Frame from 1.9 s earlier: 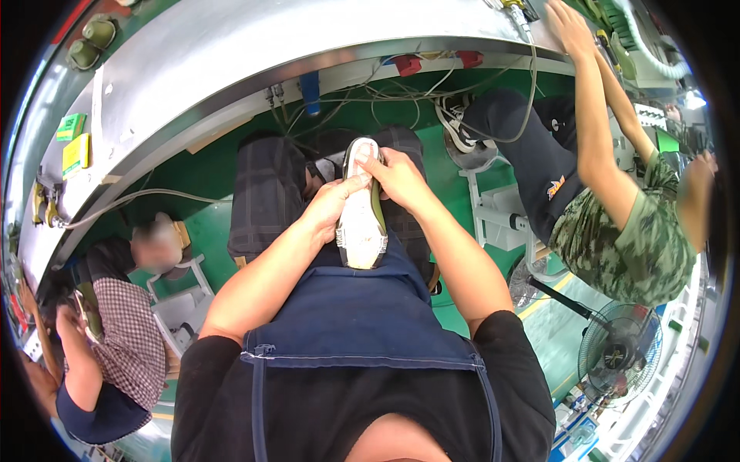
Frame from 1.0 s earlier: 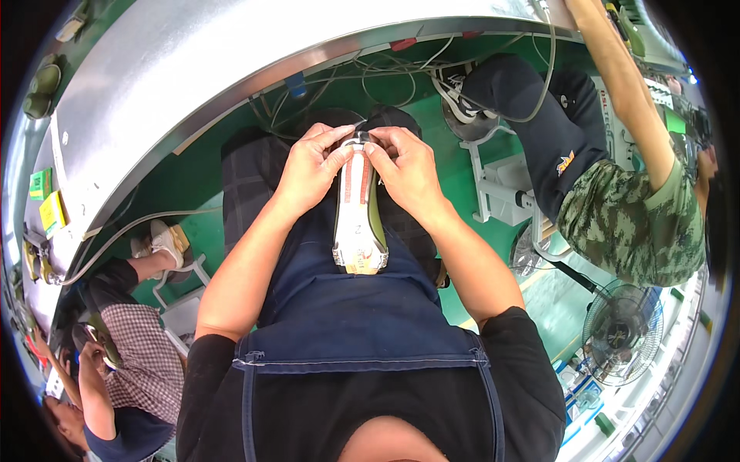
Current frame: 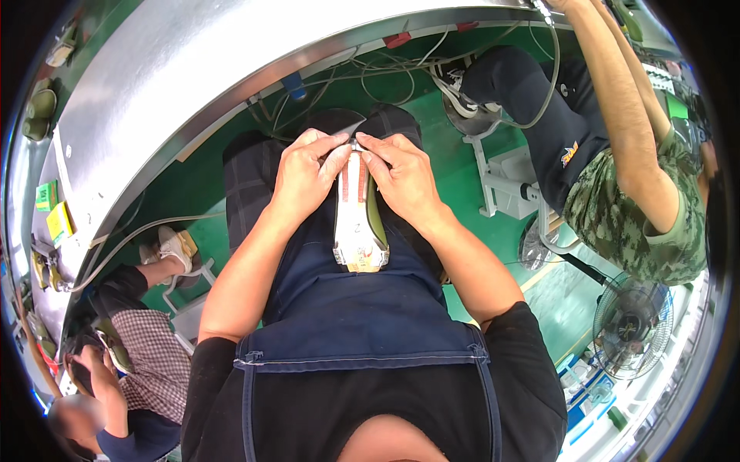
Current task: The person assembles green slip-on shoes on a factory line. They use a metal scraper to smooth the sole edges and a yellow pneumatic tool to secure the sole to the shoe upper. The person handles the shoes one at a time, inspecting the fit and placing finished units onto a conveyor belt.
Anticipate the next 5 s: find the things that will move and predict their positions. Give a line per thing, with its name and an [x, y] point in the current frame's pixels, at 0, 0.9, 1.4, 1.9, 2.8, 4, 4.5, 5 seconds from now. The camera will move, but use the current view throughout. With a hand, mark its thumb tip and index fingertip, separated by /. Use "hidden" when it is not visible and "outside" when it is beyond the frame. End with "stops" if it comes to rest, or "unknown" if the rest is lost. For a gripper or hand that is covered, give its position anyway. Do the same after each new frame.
yellow-handled metal pliers: hidden hidden hidden outside [483, 16] [396, 191] [397, 189] [386, 192]
left hand: [344, 151]/[344, 137] [349, 148]/[343, 142] [371, 225]/[358, 193] [371, 220]/[359, 197] [378, 218]/[358, 201] stops
right hand: [368, 158]/[362, 137] [362, 147]/[362, 140] [352, 207]/[354, 202] [360, 208]/[376, 213] [473, 17]/[468, 6] [426, 201]/[434, 184] [428, 198]/[435, 182] [416, 202]/[425, 185]

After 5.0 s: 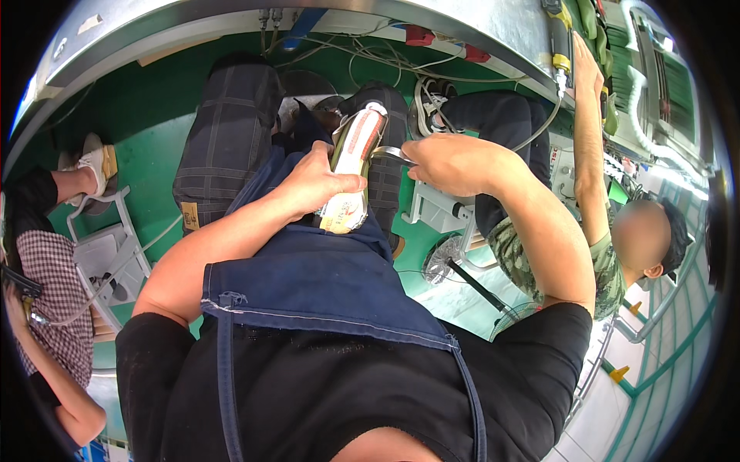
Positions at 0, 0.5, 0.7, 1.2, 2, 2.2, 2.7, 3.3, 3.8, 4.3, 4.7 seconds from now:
yellow-handled metal pliers: [398, 155] [394, 154] [393, 154] [385, 155] [401, 148] [397, 149] [388, 152] [370, 150] [373, 153] [372, 157] [371, 163]
left hand: [361, 181]/[337, 159] [359, 181]/[336, 158] [360, 181]/[336, 158] [363, 148]/[347, 164] [369, 152]/[342, 166] [369, 155]/[344, 167] [358, 179]/[347, 127] [355, 176]/[337, 127] [358, 177]/[339, 126] [355, 176]/[341, 132] [354, 136]/[362, 139]
right hand: [414, 175]/[420, 164] [413, 175]/[416, 162] [414, 176]/[415, 163] [416, 174]/[415, 169] [406, 181]/[400, 140] [384, 171]/[381, 120] [388, 175]/[390, 155] [395, 169]/[394, 164] [394, 167]/[391, 157] [401, 171]/[399, 158] [401, 173]/[399, 165]

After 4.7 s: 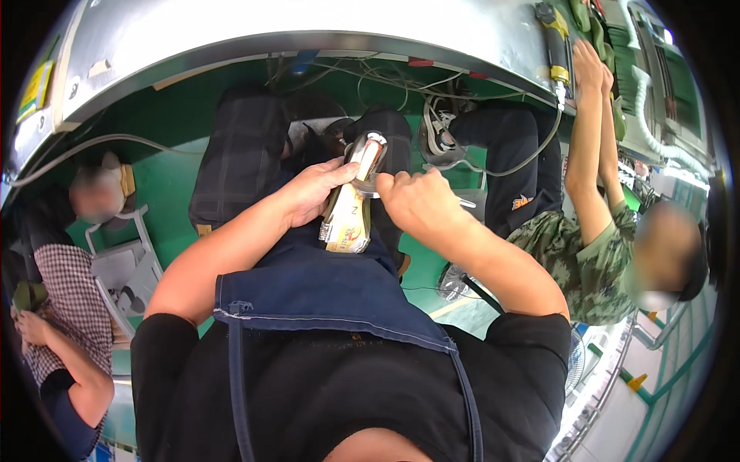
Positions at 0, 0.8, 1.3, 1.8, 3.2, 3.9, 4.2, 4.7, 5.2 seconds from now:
green shoe last with glitter-band sandal: [353, 194] [348, 192] [349, 192] [352, 193] [351, 195] [342, 149] [361, 188] [330, 167] [339, 193]
yellow-handled metal pliers: [372, 188] [555, 26] hidden hidden hidden [490, 28] stops
yellow and black pneumatic stapler: [555, 40] [555, 40] [521, 112] [417, 200] hidden [513, 24] stops
left hand: [358, 162]/[367, 164] [348, 173]/[349, 160] [352, 170]/[352, 155] [358, 170]/[354, 152] [368, 189]/[360, 177] [364, 189]/[332, 75] [367, 201]/[357, 93] [349, 229]/[323, 114] [315, 193]/[319, 181]
right hand: [403, 196]/[401, 189] [543, 31]/[559, 30] [505, 138]/[503, 120] [428, 235]/[422, 214] outside [391, 229]/[420, 186] [367, 261]/[397, 257] [324, 254]/[384, 135] [327, 224]/[343, 143]

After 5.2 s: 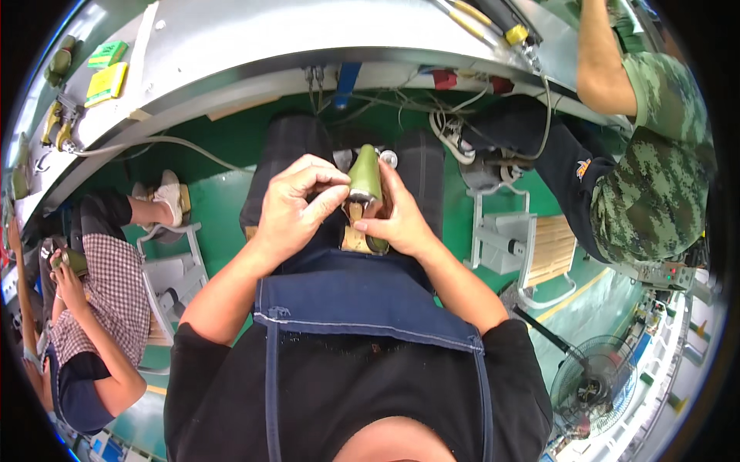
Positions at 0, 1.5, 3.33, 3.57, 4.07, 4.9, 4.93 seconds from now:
green shoe last with glitter-band sandal: [365, 196] [395, 190] outside outside outside outside outside
left hand: [342, 194]/[345, 184] [387, 195]/[375, 181] outside outside outside outside outside
right hand: [357, 224]/[371, 158] [407, 193]/[394, 144] [373, 0]/outside [382, 3]/outside [380, 1]/outside [390, 8]/outside [391, 9]/outside

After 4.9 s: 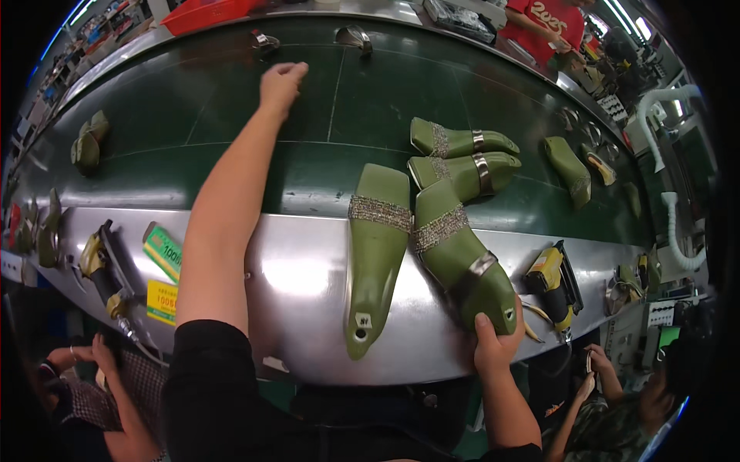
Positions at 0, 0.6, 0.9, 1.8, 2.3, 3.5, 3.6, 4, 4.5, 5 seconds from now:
green shoe last with glitter-band sandal: [462, 256] [471, 277] [463, 260] [477, 250] [472, 322] stops
green shoe last with glitter-band sandal: [377, 256] [377, 256] [377, 256] [377, 256] [377, 256] [438, 371] [440, 417] [427, 446] [421, 423] [419, 423]
shiny metallic sandal strap: [265, 43] [286, 44] [299, 76] [387, 281] [393, 312] [444, 425] outside [454, 435] [445, 399] [452, 395]
left hand: [307, 66]/[299, 69] [284, 56]/[277, 47] [279, 57]/[277, 50] [339, 220]/[361, 189] [349, 258]/[373, 237] [406, 380]/[453, 352] [404, 425]/[467, 402] [438, 448]/[432, 411] [435, 417]/[426, 408] [434, 387]/[434, 379]
right hand: [478, 315]/[497, 284] [483, 334]/[505, 302] [480, 319]/[500, 288] [491, 303]/[511, 279] [364, 353]/[371, 344] [452, 381]/[446, 342] [464, 425]/[451, 397] [451, 431]/[450, 415] [434, 397]/[437, 390] [447, 393]/[443, 385]

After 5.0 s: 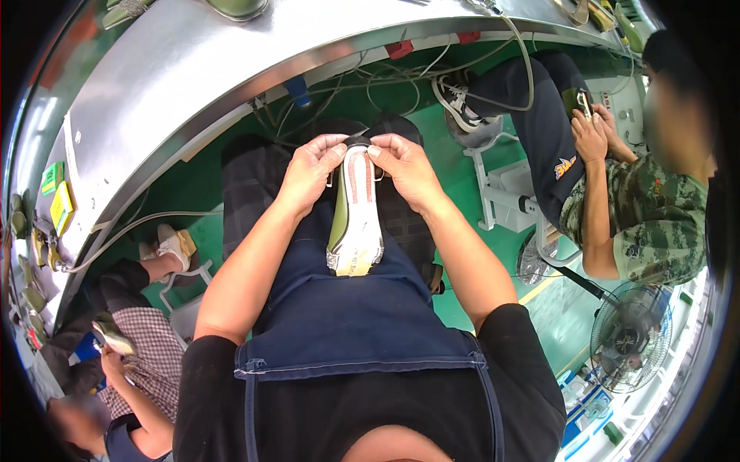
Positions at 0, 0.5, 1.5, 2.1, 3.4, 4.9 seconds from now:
green shoe last with glitter-band sandal: [355, 210] [357, 206] [364, 200] [365, 198] [361, 210] [359, 205]
left hand: [346, 148]/[349, 141] [355, 150]/[355, 132] [353, 153]/[356, 135] [357, 143]/[357, 133] [376, 210]/[370, 195] [374, 208]/[351, 195]
right hand: [368, 149]/[367, 144] [373, 138]/[368, 133] [371, 150]/[371, 140] [372, 146]/[375, 143] [363, 187]/[357, 192] outside

